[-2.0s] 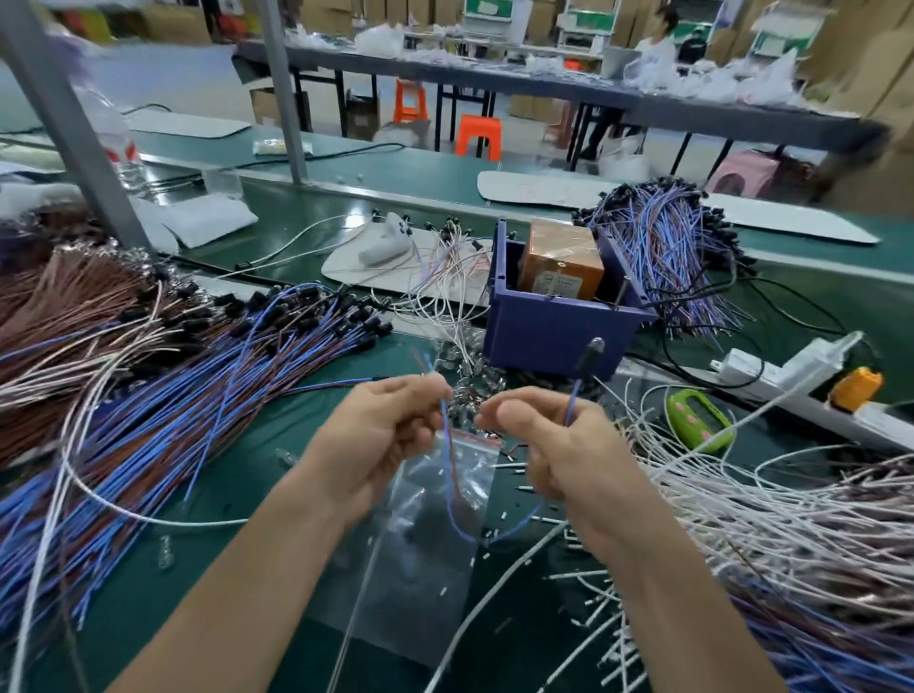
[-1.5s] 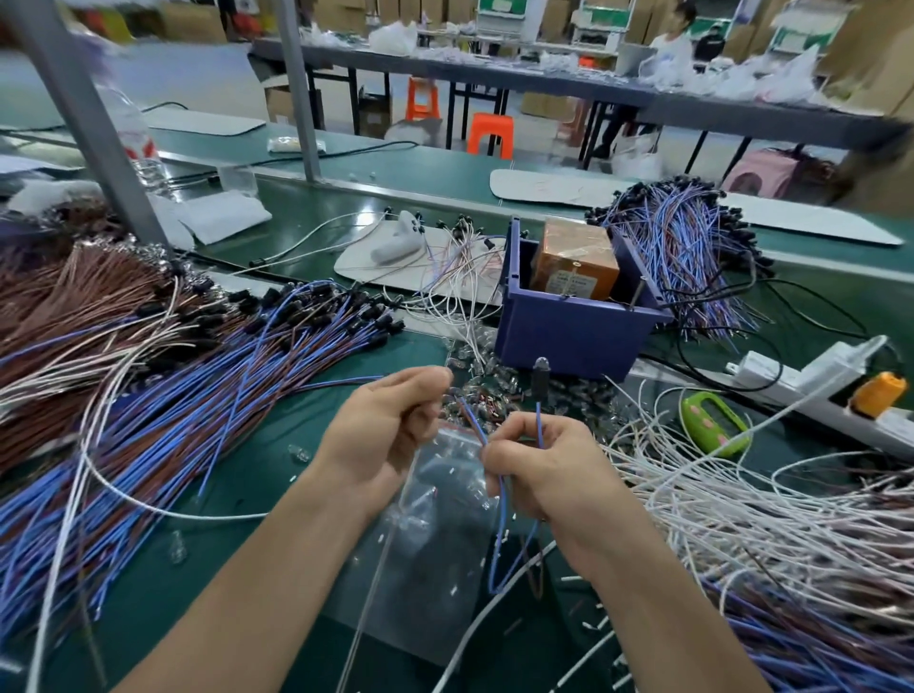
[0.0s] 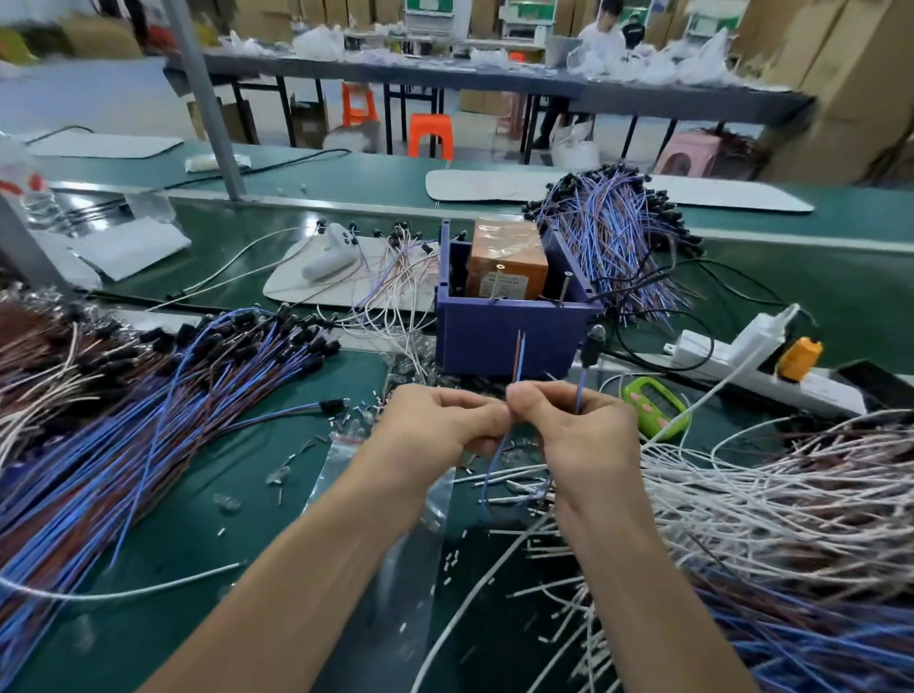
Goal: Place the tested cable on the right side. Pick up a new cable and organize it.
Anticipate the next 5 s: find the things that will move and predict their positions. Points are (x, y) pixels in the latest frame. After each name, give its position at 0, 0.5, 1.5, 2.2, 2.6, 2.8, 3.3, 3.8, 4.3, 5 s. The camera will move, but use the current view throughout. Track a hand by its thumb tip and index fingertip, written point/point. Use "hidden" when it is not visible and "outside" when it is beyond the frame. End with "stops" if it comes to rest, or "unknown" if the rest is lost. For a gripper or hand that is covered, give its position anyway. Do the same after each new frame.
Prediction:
blue and brown cable with black socket: (493, 500) (522, 420) (523, 438) (534, 435) (540, 435) (538, 436) (548, 443) (555, 493) (775, 453) (887, 674)
left hand: (508, 418)/(511, 423) (460, 328)/(469, 342) (492, 335)/(503, 344) (486, 334)/(498, 340) (479, 332)/(493, 337) (485, 331)/(496, 340) (483, 330)/(491, 340) (552, 389)/(558, 395) (601, 374)/(600, 379) (732, 589)/(742, 599)
right hand: (505, 392)/(507, 393) (572, 315)/(571, 328) (567, 333)/(569, 348) (562, 329)/(561, 340) (566, 329)/(564, 338) (561, 328)/(558, 335) (570, 332)/(573, 343) (534, 357)/(539, 365) outside outside

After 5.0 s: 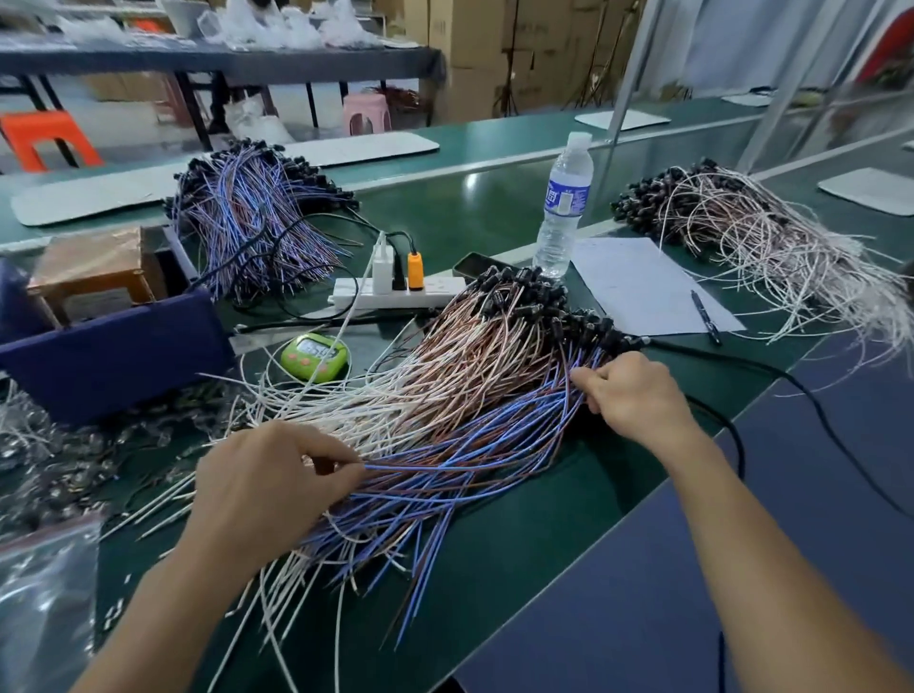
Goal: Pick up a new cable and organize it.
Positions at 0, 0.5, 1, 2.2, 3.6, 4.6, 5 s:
blue and brown cable with black socket: outside outside outside outside (168, 526) (191, 433) (29, 461)
small clear bulb: hidden hidden hidden hidden hidden (279, 286) (196, 349)
left hand: (367, 470)/(360, 476) (296, 396)/(290, 390) outside/(12, 409) outside outside (75, 494)/(53, 481) (15, 473)/outside
right hand: (572, 368)/(600, 413) (472, 336)/(506, 395) (111, 437)/(91, 456) outside (227, 323)/(196, 353) (251, 315)/(223, 356) (51, 482)/(36, 452)

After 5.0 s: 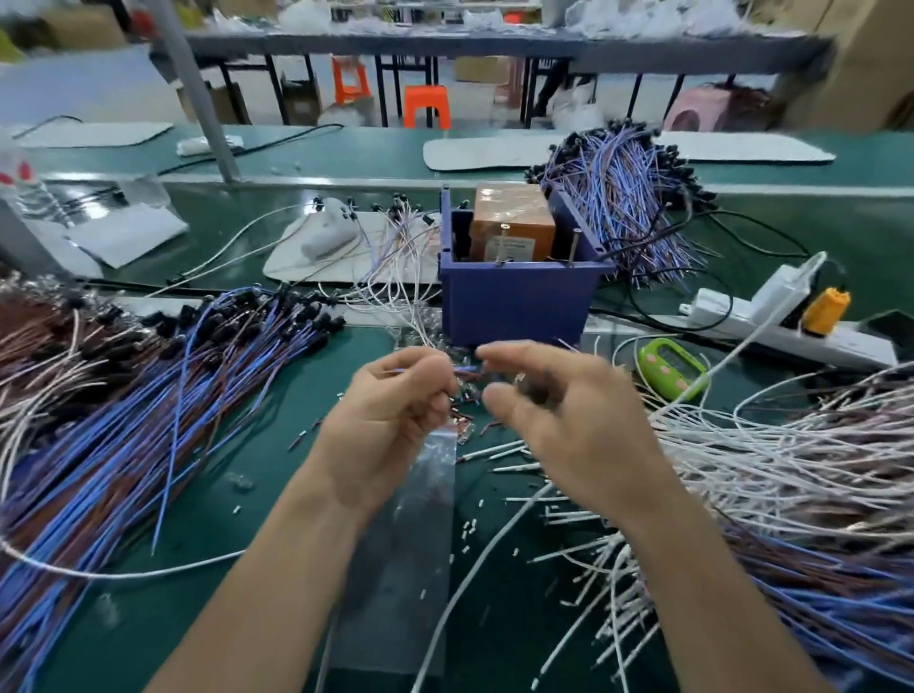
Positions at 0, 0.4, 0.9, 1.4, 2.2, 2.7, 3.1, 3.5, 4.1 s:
blue and brown cable with black socket: (478, 372) (475, 477) (472, 503) (492, 432) (515, 406) (524, 409) stops
small clear bulb: (639, 327) (534, 366) (551, 350) (663, 296) (677, 315) (664, 304) (651, 294) (658, 297) (682, 314)
left hand: (471, 378)/(451, 371) (461, 361)/(461, 356) (500, 378)/(501, 370) (392, 311)/(408, 315) (467, 289)/(486, 296) (475, 289)/(490, 297) (479, 288)/(495, 297) (479, 288)/(496, 297) (462, 284)/(476, 297)
right hand: (485, 397)/(477, 365) (475, 393)/(474, 433) (490, 381)/(474, 405) (578, 315)/(551, 330) (587, 317)/(575, 327) (583, 316)/(564, 330) (571, 308)/(553, 326) (577, 309)/(559, 328) (588, 326)/(576, 338)

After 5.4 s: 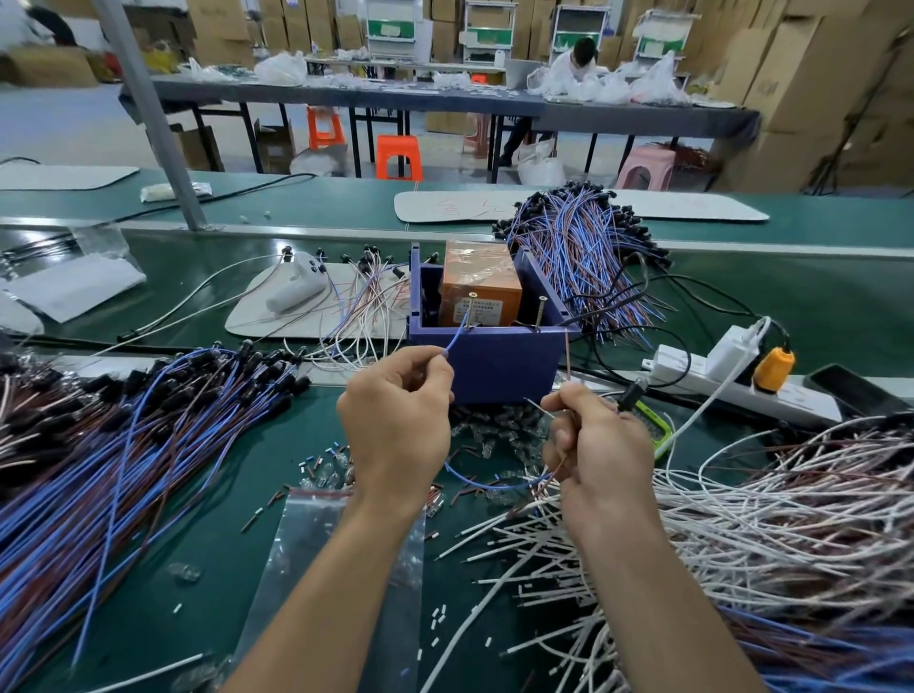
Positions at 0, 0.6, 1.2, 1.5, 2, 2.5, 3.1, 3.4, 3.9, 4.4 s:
blue and brown cable with black socket: (500, 487) (501, 482) (502, 518) (499, 514) (499, 512) (498, 512) (479, 522) (488, 527) (491, 542) (487, 546)
small clear bulb: (643, 381) (602, 353) hidden hidden hidden hidden hidden (472, 408) hidden hidden
left hand: (443, 353)/(456, 357) (440, 351)/(456, 358) (524, 373)/(494, 376) (518, 383)/(481, 445) (532, 386)/(486, 461) (526, 373)/(505, 443) (484, 354)/(439, 438) (480, 361)/(453, 421) (505, 369)/(476, 452) (489, 373)/(478, 445)
right hand: (558, 391)/(545, 406) (534, 378)/(519, 397) (504, 420)/(525, 456) (494, 436)/(506, 477) (505, 447)/(501, 484) (500, 436)/(512, 477) (459, 429)/(473, 455) (475, 416)/(487, 462) (482, 415)/(493, 490) (476, 422)/(490, 484)

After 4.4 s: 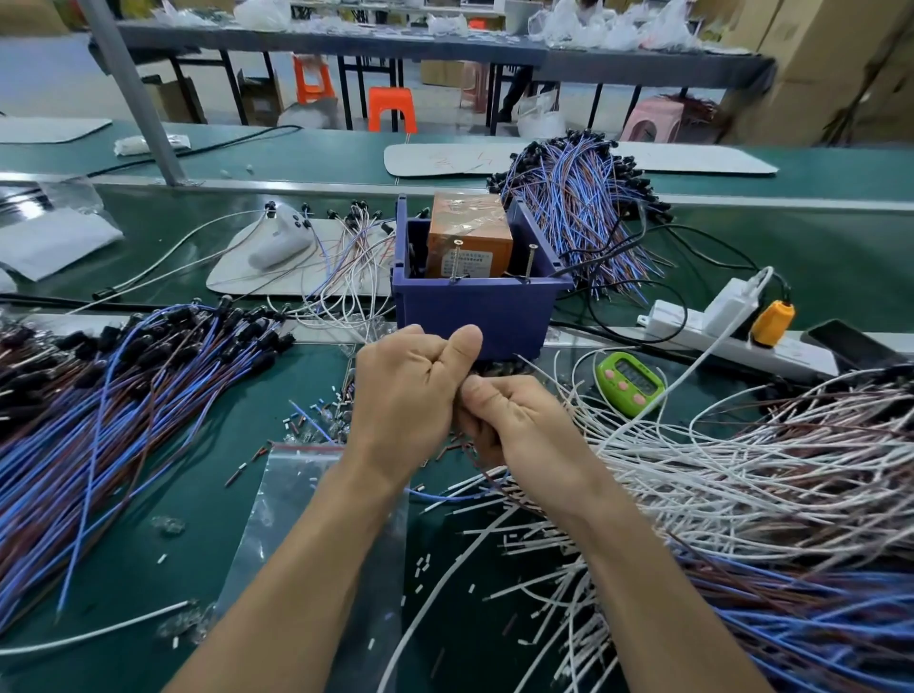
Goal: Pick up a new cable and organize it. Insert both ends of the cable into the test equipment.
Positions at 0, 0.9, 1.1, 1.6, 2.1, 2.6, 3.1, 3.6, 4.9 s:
blue and brown cable with black socket: (471, 497) (498, 505) (496, 516) (469, 532) (465, 534) (464, 527) (468, 523) (474, 516) (478, 545)
left hand: (474, 324)/(463, 399) (415, 314)/(411, 364) (493, 379)/(483, 346) (371, 372)/(372, 363) (418, 362)/(432, 354) (469, 375)/(466, 377) (489, 387)/(474, 372) (474, 377)/(471, 375) (477, 344)/(472, 365)
right hand: (461, 375)/(474, 436) (509, 351)/(510, 410) (528, 343)/(524, 397) (514, 353)/(511, 405) (481, 383)/(477, 413) (477, 424)/(454, 417) (480, 413)/(462, 408) (473, 405)/(455, 393) (464, 370)/(462, 416)

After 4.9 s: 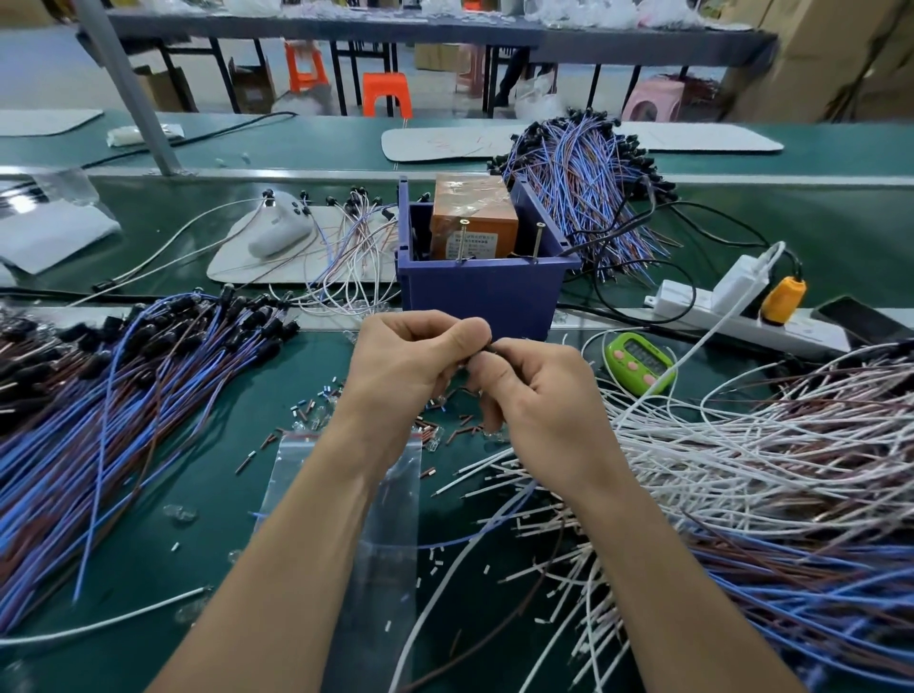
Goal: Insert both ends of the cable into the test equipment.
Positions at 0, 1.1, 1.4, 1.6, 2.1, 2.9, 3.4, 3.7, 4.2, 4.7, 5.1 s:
blue and brown cable with black socket: (493, 526) (580, 383) (540, 401) (513, 447) (561, 477) (516, 505) (507, 483) (554, 492) (553, 484) (557, 466) (556, 456)
small clear bulb: hidden hidden (620, 290) (517, 347) (550, 315) (570, 318) (607, 316) (620, 319) (628, 314) (641, 297) (636, 283)
left hand: (487, 324)/(482, 347) (488, 389)/(506, 397) (441, 362)/(437, 360) (467, 394)/(468, 393) (450, 315)/(418, 257) (505, 362)/(507, 369) (463, 318)/(476, 314) (452, 310)/(469, 302) (462, 314)/(478, 307) (461, 318)/(479, 313) (463, 321)/(480, 317)
right hand: (474, 351)/(473, 398) (694, 289)/(678, 308) (593, 328)/(579, 307) (504, 355)/(494, 372) (505, 345)/(491, 372) (501, 342)/(501, 349) (539, 320)/(529, 331) (537, 323)/(530, 334) (541, 319)/(538, 329) (551, 306)/(549, 314) (548, 298)/(546, 311)

